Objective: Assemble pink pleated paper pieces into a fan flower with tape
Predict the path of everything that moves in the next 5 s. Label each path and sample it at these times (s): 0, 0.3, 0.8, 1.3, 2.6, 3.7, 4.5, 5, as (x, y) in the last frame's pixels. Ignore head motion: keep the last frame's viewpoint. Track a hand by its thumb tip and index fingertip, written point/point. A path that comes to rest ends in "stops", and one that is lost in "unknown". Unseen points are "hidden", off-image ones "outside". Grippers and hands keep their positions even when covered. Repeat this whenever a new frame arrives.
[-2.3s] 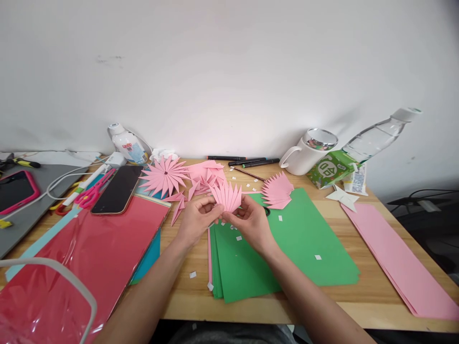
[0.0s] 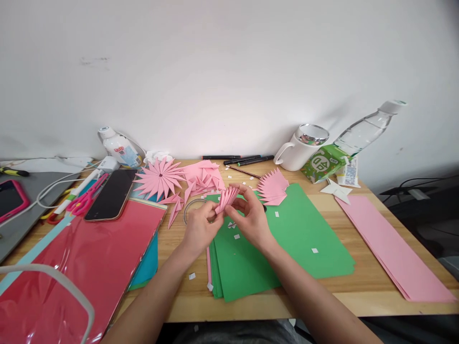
pink pleated paper fan: (227, 199) (225, 197) (228, 199) (230, 201) (229, 195) (214, 196) (209, 195) (292, 161)
left hand: (225, 213)/(221, 217) (224, 212)/(219, 215) (226, 213)/(221, 219) (237, 217)/(217, 219) (227, 207)/(220, 198) (226, 209)/(222, 205) (222, 203)/(215, 200) (218, 200)/(214, 198)
right hand: (226, 209)/(229, 189) (225, 210)/(226, 182) (225, 210)/(232, 190) (222, 213)/(227, 200) (234, 193)/(236, 186) (220, 210)/(223, 193) (217, 211)/(217, 202) (288, 175)/(296, 171)

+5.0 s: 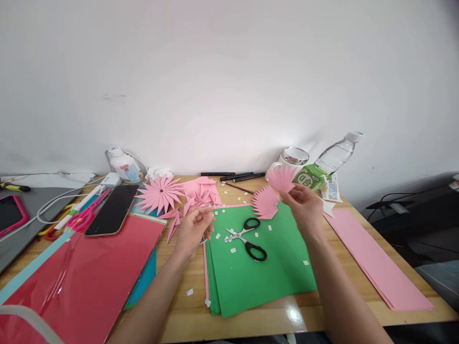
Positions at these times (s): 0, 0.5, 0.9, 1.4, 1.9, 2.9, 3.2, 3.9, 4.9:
pink pleated paper fan: (281, 179) (290, 197) (290, 193) (251, 200) (230, 201) (239, 194) (237, 196) (234, 200) (237, 198)
folded pink paper petal: hidden hidden hidden hidden (193, 204) (204, 197) (221, 211) (219, 212) (211, 208)
left hand: (217, 213)/(213, 212) (219, 218)/(217, 217) (221, 221)/(218, 219) (224, 223)/(222, 222) (200, 210)/(201, 210) (210, 194)/(211, 194) (222, 215)/(218, 214) (220, 215)/(220, 215) (211, 206)/(214, 201)
right hand: (278, 192)/(285, 188) (285, 200)/(293, 205) (289, 201)/(295, 202) (251, 214)/(253, 210) (225, 213)/(228, 207) (236, 201)/(234, 200) (233, 205)/(232, 205) (227, 209)/(227, 206) (232, 206)/(232, 205)

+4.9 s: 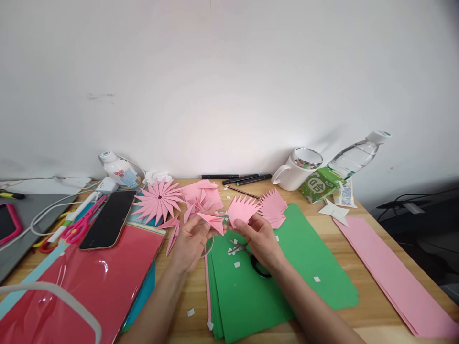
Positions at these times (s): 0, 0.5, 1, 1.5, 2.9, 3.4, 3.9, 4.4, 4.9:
pink pleated paper fan: (242, 210) (243, 209) (236, 214) (235, 214) (235, 216) (234, 218) (232, 220) stops
left hand: (213, 222)/(216, 214) (210, 230)/(213, 221) (217, 223)/(217, 219) (218, 223)/(217, 219) (220, 227)/(216, 221) (222, 228)/(218, 219) stops
right hand: (237, 221)/(236, 217) (237, 220)/(236, 217) (229, 230)/(231, 221) (228, 230)/(230, 220) (228, 229)/(228, 221) (228, 229)/(225, 221) (224, 231)/(224, 223) (224, 232)/(224, 224) (221, 235)/(223, 227)

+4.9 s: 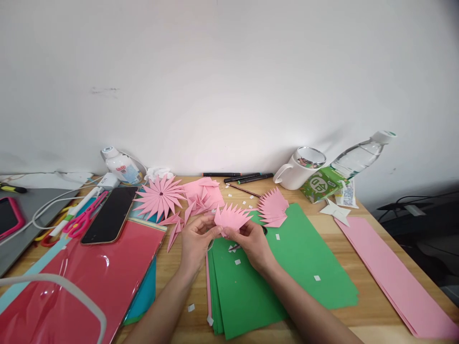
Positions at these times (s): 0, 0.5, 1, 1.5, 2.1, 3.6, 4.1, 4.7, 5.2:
pink pleated paper fan: (233, 218) (234, 220) (236, 222) (234, 223) (233, 224) (237, 221) (226, 227) (230, 233) (230, 233)
folded pink paper petal: hidden hidden hidden hidden hidden (191, 210) (188, 214) (191, 214) (210, 229)
thin tape roll: (202, 237) (202, 237) (202, 237) (202, 237) (202, 237) (202, 237) (202, 237) (201, 240) (217, 230)
left hand: (224, 227)/(216, 218) (225, 226)/(219, 216) (225, 228)/(220, 218) (227, 227)/(221, 225) (226, 227)/(222, 222) (201, 212)/(199, 210) (187, 207)/(188, 205) (194, 208)/(198, 203) (222, 226)/(221, 234)
right hand: (223, 231)/(224, 224) (222, 233)/(224, 223) (223, 235)/(226, 232) (221, 237)/(225, 232) (222, 238)/(226, 225) (232, 223)/(243, 210) (232, 223)/(241, 204) (210, 249)/(210, 250) (227, 234)/(222, 228)

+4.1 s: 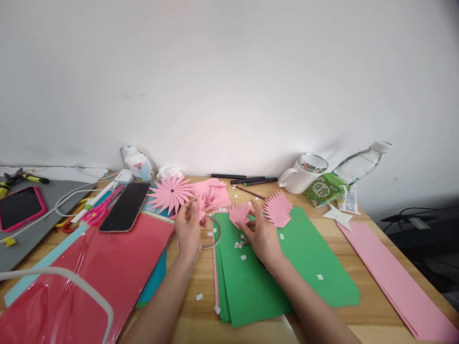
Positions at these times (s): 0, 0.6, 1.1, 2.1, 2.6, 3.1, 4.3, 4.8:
pink pleated paper fan: (239, 214) (246, 215) (246, 215) (246, 215) (246, 215) (246, 215) (242, 214) (253, 200)
folded pink paper petal: (200, 207) (202, 208) (220, 221) (225, 228) (227, 229) (227, 227) (219, 222) (234, 249)
thin tape roll: (209, 232) (209, 236) (227, 225) (226, 214) (225, 212) (222, 208) (203, 214) (215, 224)
left hand: (200, 200)/(199, 200) (206, 202)/(209, 199) (231, 219)/(230, 227) (229, 228)/(235, 226) (226, 229)/(234, 226) (223, 226)/(232, 224) (207, 226)/(216, 222) (251, 247)/(236, 216)
right hand: (239, 220)/(248, 203) (218, 243)/(217, 244) (236, 227)/(231, 221) (238, 224)/(237, 222) (239, 224)/(238, 227) (239, 224)/(237, 228) (243, 222)/(244, 199) (266, 204)/(270, 197)

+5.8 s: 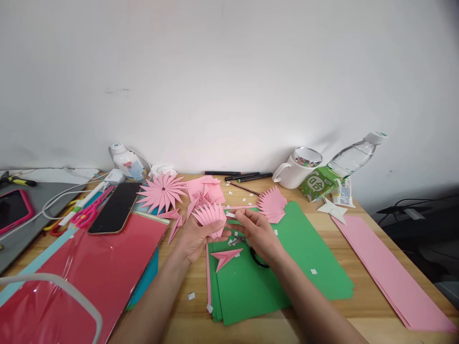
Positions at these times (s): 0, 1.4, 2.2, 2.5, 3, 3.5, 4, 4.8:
small strip of white tape: (230, 215) (227, 224) (227, 222) (227, 222) (226, 222) (224, 224) (228, 220) (227, 223)
left hand: (226, 222)/(222, 215) (230, 229)/(223, 217) (229, 225)/(224, 224) (229, 224)/(222, 218) (228, 225)/(223, 217) (222, 221)/(219, 220) (232, 228)/(225, 217) (230, 224)/(224, 221)
right hand: (237, 213)/(229, 215) (228, 226)/(231, 229) (228, 223)/(228, 225) (228, 224)/(230, 225) (226, 224)/(227, 230) (227, 224)/(230, 231) (230, 219)/(232, 228) (231, 222)/(229, 229)

